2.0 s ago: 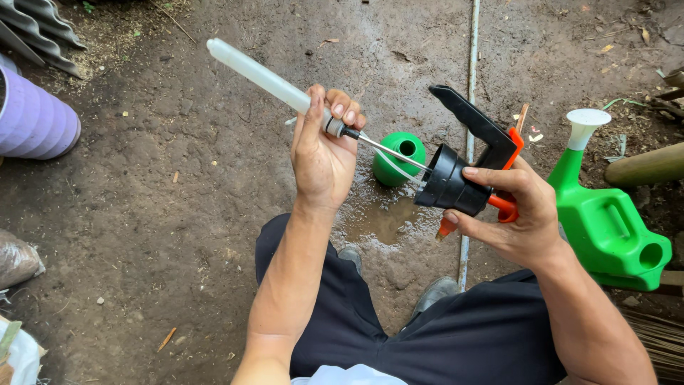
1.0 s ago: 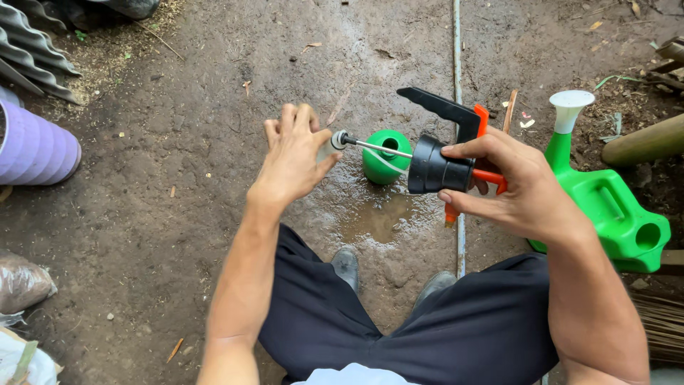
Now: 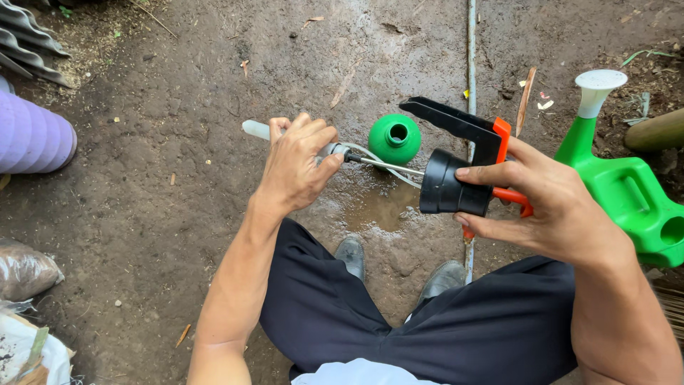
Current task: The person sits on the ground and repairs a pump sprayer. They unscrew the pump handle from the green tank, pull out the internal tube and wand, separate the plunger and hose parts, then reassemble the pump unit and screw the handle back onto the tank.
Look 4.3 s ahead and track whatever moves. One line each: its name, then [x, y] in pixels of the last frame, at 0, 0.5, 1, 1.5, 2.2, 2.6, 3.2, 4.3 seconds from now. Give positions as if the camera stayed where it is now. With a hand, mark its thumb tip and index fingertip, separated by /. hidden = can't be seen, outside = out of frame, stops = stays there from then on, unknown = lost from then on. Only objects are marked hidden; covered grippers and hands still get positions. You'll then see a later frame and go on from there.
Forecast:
black and orange sprayer pump head: [465, 176] [462, 180] [486, 185] [487, 183] [488, 188] [486, 187] [476, 191] [443, 189]
translucent white pump cylinder: [291, 140] [289, 141] [306, 165] [307, 170] [296, 175] [297, 176] [296, 175] [300, 181]
left hand: [348, 157]/[329, 150] [344, 164]/[337, 144] [357, 184]/[366, 163] [362, 189]/[365, 167] [363, 192]/[360, 177] [361, 194]/[360, 179] [357, 196]/[353, 185] [360, 197]/[364, 162]
right hand: [465, 223]/[462, 172] [466, 228]/[460, 181] [494, 231]/[486, 179] [497, 227]/[491, 178] [501, 229]/[493, 181] [496, 228]/[488, 181] [485, 230]/[476, 182] [451, 224]/[443, 183]

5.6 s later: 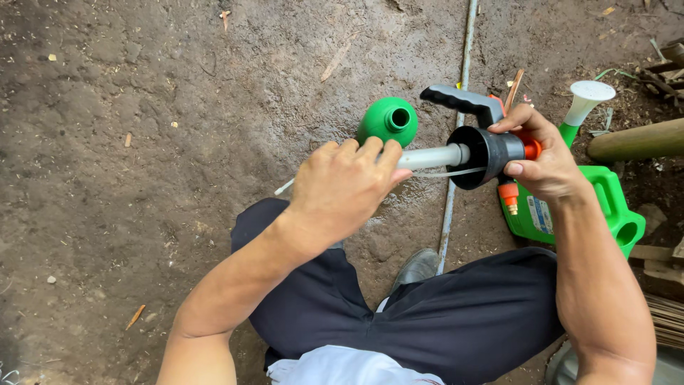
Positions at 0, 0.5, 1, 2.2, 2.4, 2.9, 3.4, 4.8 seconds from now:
black and orange sprayer pump head: [487, 152] [478, 156] [489, 158] [497, 174] [498, 175] [446, 135] [427, 124] [400, 103]
translucent white pump cylinder: [411, 160] [421, 166] [425, 179] [448, 201] [449, 204] [361, 98] [345, 91] [327, 76]
left hand: [410, 176]/[385, 162] [426, 178]/[399, 166] [413, 200]/[419, 164] [474, 218]/[474, 185] [469, 222]/[470, 190] [352, 80]/[342, 69] [307, 65]/[324, 71] [294, 42]/[303, 49]
right hand: [510, 168]/[503, 131] [496, 170]/[488, 136] [511, 177]/[498, 136] [525, 207]/[509, 114] [526, 208]/[512, 118] [428, 173]/[465, 109] [420, 149]/[451, 106] [397, 137]/[442, 68]

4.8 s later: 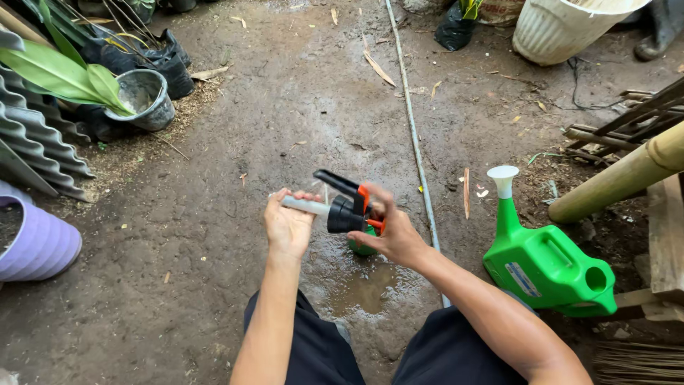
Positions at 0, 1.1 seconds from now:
black and orange sprayer pump head: [348, 212] [363, 220]
translucent white pump cylinder: [306, 205] [323, 219]
left hand: [280, 190]/[287, 192] [333, 222]/[299, 187]
right hand: [353, 234]/[368, 186] [371, 241]/[379, 206]

